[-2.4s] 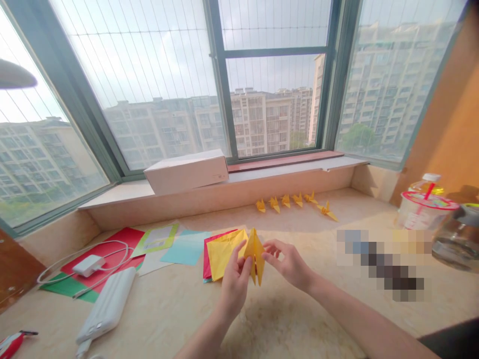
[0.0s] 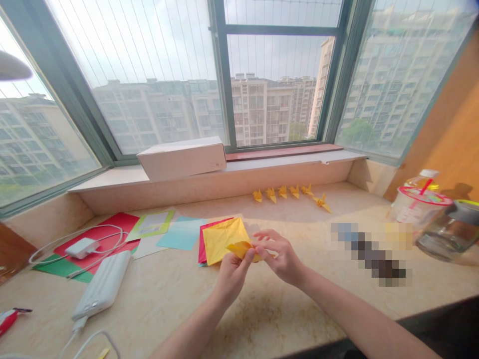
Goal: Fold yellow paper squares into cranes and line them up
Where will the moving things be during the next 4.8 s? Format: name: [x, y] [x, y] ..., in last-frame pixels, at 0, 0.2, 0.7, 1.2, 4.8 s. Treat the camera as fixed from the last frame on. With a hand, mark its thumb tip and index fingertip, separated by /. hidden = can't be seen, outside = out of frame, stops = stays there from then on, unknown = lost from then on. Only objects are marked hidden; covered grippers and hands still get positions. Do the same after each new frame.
partly folded yellow paper crane: [244, 250] [244, 251] [245, 249] [243, 250] [255, 248]
left hand: [256, 250]/[263, 253] [257, 252]/[261, 260] [257, 252]/[259, 252] [253, 253]/[251, 251] [258, 244]/[254, 245]

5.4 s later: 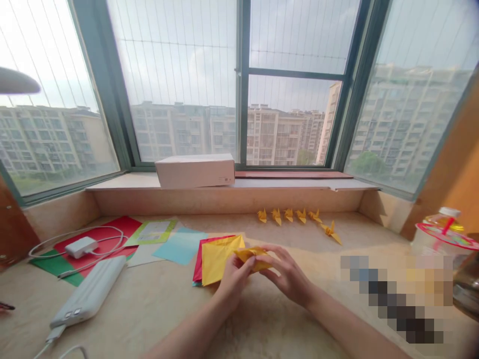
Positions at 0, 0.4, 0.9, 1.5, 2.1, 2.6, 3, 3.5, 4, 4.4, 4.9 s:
partly folded yellow paper crane: [254, 258] [257, 258] [258, 256] [260, 260] [252, 262] [263, 258] [257, 258] [257, 257] [259, 255] [255, 257] [258, 267]
left hand: [256, 258]/[256, 254] [256, 257]/[261, 254] [258, 259]/[261, 254] [265, 265]/[265, 261] [262, 261]/[261, 261] [264, 264]/[260, 259] [261, 260]/[267, 268] [271, 272]/[270, 269] [263, 266]/[270, 268] [263, 263]/[267, 266] [266, 270]/[268, 266]
right hand: [264, 271]/[256, 259] [269, 271]/[258, 260] [268, 268]/[262, 266] [269, 268]/[270, 261] [265, 273]/[259, 262] [271, 263]/[268, 263] [274, 269]/[263, 264] [273, 268]/[265, 262] [276, 268]/[265, 259] [273, 276]/[262, 269] [271, 268]/[267, 266]

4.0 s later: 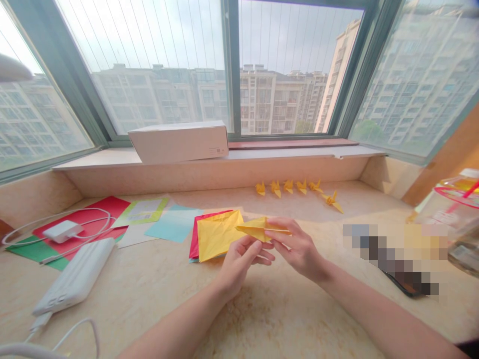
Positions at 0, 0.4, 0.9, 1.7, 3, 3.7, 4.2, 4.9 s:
partly folded yellow paper crane: [257, 230] [253, 233] [257, 242] [258, 244] [257, 245] [254, 237] stops
left hand: [263, 242]/[269, 242] [261, 238]/[266, 240] [265, 244]/[267, 240] [268, 245]/[271, 241] [267, 240]/[270, 247] [259, 236]/[258, 233] [267, 246]/[261, 232] [265, 241]/[256, 227]
right hand: [276, 242]/[264, 234] [273, 250]/[261, 245] [270, 242]/[266, 241] [268, 239]/[269, 240] [266, 240]/[265, 245] [264, 252]/[259, 249] [268, 243]/[266, 236] [268, 241]/[267, 236]

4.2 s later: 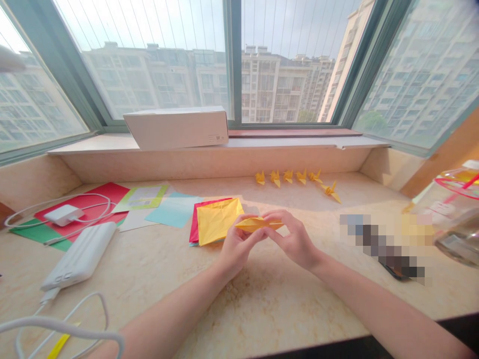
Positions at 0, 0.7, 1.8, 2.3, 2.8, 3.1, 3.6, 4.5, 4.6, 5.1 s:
left hand: [265, 231]/[259, 218] [263, 227]/[254, 214] [263, 229]/[263, 228] [261, 229]/[261, 231] [262, 226]/[261, 229] stops

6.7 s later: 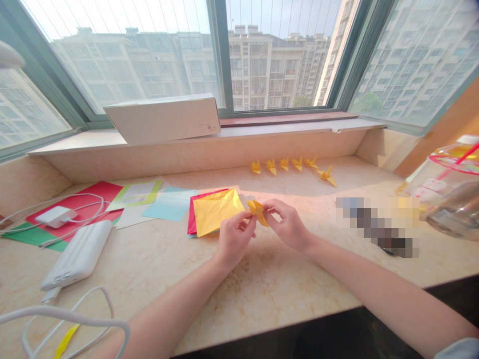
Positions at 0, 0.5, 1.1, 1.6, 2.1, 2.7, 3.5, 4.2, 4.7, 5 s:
left hand: [257, 217]/[258, 219] [252, 212]/[250, 208] [256, 218]/[251, 216] [261, 219]/[256, 217] [257, 215]/[258, 213] [259, 221]/[262, 212] [258, 215]/[253, 205] [257, 217]/[255, 221] [254, 218]/[258, 215] [256, 215]/[252, 212]

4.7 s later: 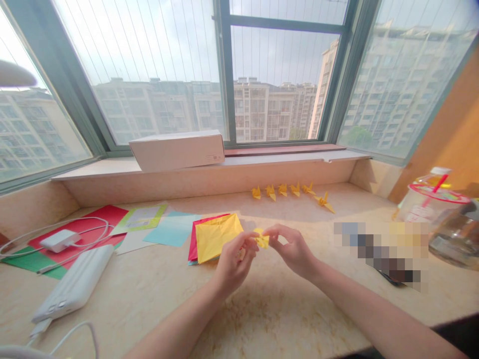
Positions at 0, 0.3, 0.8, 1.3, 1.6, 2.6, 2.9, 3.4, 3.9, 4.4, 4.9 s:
partly folded yellow paper crane: [261, 238] [258, 233] [260, 240] [261, 250] [259, 244] [260, 248] [258, 247] [262, 239] [262, 235] [257, 233] [259, 232]
left hand: [256, 242]/[260, 240] [258, 240]/[254, 236] [259, 239]/[259, 235] [257, 240]/[259, 243] [262, 241]/[256, 232] [260, 238]/[260, 244] [258, 236]/[259, 243] [258, 240]/[256, 224] [258, 242]/[256, 228] [260, 241]/[265, 237] [258, 237]/[257, 234]
right hand: [266, 238]/[262, 239] [265, 237]/[262, 237] [263, 239]/[262, 235] [267, 240]/[263, 244] [262, 240]/[265, 226] [264, 236]/[260, 243] [263, 239]/[259, 240] [268, 229]/[262, 229] [267, 232]/[261, 229] [264, 241]/[256, 235] [267, 235]/[264, 225]

